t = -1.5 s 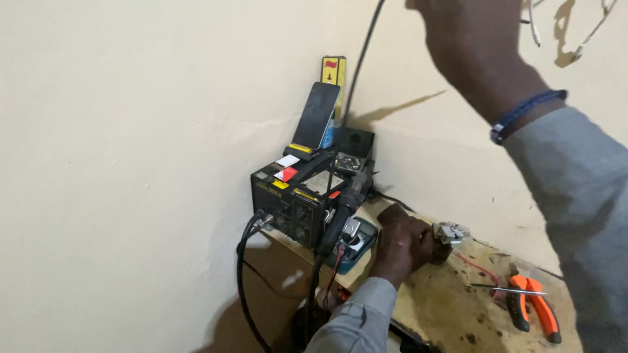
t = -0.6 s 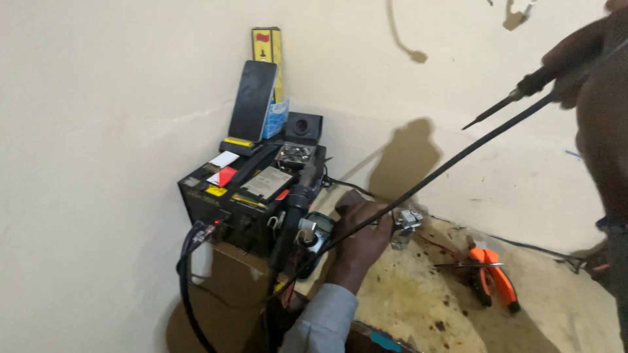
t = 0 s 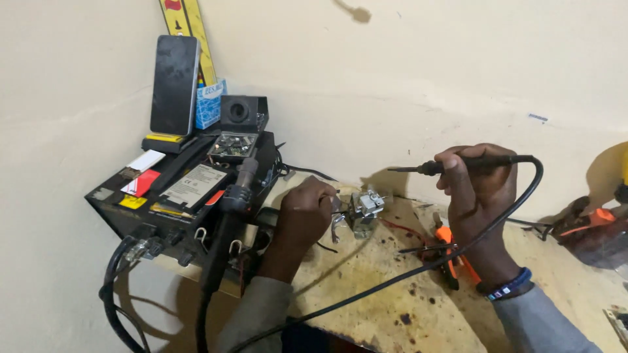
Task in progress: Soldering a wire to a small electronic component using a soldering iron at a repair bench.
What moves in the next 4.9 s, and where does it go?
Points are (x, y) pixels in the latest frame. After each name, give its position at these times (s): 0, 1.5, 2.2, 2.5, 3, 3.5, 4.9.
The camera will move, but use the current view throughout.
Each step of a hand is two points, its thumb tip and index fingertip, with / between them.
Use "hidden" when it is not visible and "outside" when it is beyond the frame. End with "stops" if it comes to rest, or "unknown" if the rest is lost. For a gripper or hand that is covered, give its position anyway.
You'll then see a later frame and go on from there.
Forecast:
black soldering iron: (453, 165) (391, 184) (405, 181) (403, 181) (419, 189) (438, 201) (383, 250)
small coil of silver solder wire: (336, 226) (361, 222) (362, 207) (357, 215) (329, 210) (325, 216) (330, 219)
left hand: (325, 194)/(333, 193) (363, 213)/(361, 207) (358, 205)/(365, 194) (357, 205)/(359, 206) (326, 206)/(323, 201) (324, 217)/(330, 208) (329, 221)/(332, 215)
right hand: (451, 154)/(468, 153) (372, 211)/(371, 202) (383, 200)/(385, 197) (382, 204)/(381, 203) (404, 193)/(400, 161) (440, 187)/(421, 192) (377, 246)/(370, 236)

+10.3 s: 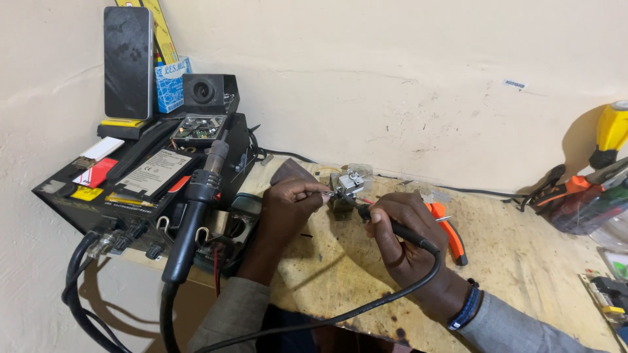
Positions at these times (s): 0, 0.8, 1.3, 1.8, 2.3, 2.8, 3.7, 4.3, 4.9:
left hand: (325, 196)/(328, 191) (326, 197)/(329, 190) (326, 196)/(329, 192) (327, 196)/(329, 191) (325, 194)/(328, 189) (325, 193)/(328, 189) (324, 193)/(327, 188) (315, 168)/(326, 155) (346, 172)/(349, 165)

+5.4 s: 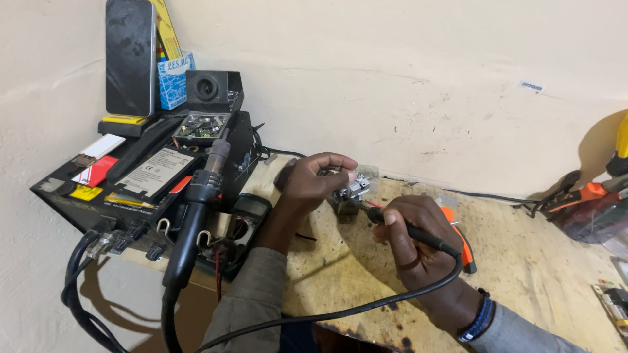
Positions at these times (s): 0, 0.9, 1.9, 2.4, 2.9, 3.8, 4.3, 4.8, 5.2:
right hand: (391, 216)/(379, 230) (393, 217)/(381, 224) (394, 220)/(386, 225) (390, 223)/(381, 225) (382, 227)/(377, 221) (388, 225)/(381, 225) (395, 216)/(385, 224) (397, 216)/(388, 226) (401, 210)/(387, 226)

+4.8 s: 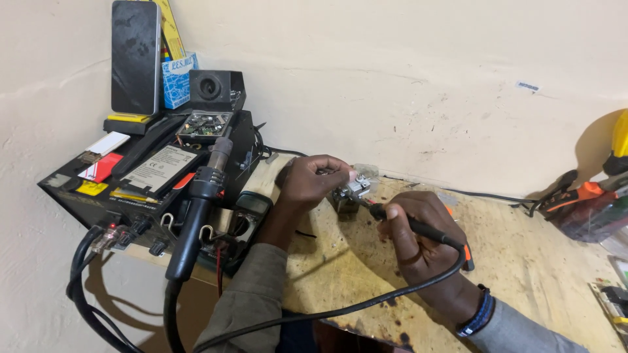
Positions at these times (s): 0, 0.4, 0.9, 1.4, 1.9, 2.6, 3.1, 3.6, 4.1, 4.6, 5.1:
black soldering iron: (400, 220) (402, 217) (403, 201) (423, 204) (418, 139) (410, 151) (407, 145) (405, 155) (412, 148) (411, 146) (427, 144)
dark brown sandpaper piece: (283, 176) (283, 176) (283, 176) (283, 176) (308, 187) (332, 148) (329, 145) (329, 158) (332, 151) (325, 149) (321, 145)
left hand: (354, 174)/(353, 177) (355, 175)/(354, 176) (355, 174)/(358, 171) (342, 167)/(348, 165) (286, 163)/(284, 163) (327, 130)/(333, 156) (326, 136)/(327, 149) (325, 124)/(325, 130) (324, 142)/(326, 156) (322, 136)/(324, 138) (310, 136)/(316, 141)
right hand: (394, 211)/(385, 221) (398, 205)/(384, 222) (393, 191)/(387, 201) (410, 188)/(405, 199) (407, 127)/(405, 136) (387, 149)/(395, 147) (390, 141)/(398, 135) (379, 150)/(390, 142) (390, 145)/(400, 135) (392, 140)/(399, 134) (412, 139)/(417, 134)

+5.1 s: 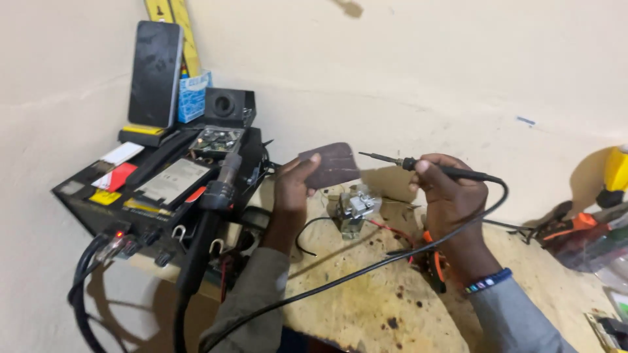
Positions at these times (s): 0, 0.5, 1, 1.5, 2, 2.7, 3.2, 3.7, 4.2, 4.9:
black soldering iron: (430, 169) (414, 177) (423, 170) (428, 178) (415, 174) (404, 171) (405, 177) (371, 189) (406, 186) (399, 245)
small coil of silver solder wire: hidden hidden hidden hidden (341, 198) (352, 210) (342, 186) (320, 178) (315, 191) (316, 202)
dark brown sandpaper piece: (330, 165) (329, 167) (323, 166) (314, 192) (288, 193) (288, 193) (288, 193) hidden hidden hidden
left hand: (319, 156)/(323, 161) (319, 156)/(321, 170) (323, 155)/(325, 164) (302, 173)/(280, 157) (353, 178)/(356, 166) (367, 193)/(365, 188) (355, 181)/(355, 175) (333, 176)/(338, 168) (327, 189)/(330, 182) (326, 198)/(327, 206)
right hand: (416, 164)/(420, 159) (428, 166)/(408, 176) (410, 157)/(413, 168) (414, 164)/(419, 169) (395, 184)/(387, 172) (378, 193)/(382, 175) (386, 192)/(386, 181) (365, 208)/(358, 189) (399, 194)/(391, 177) (393, 241)/(381, 238)

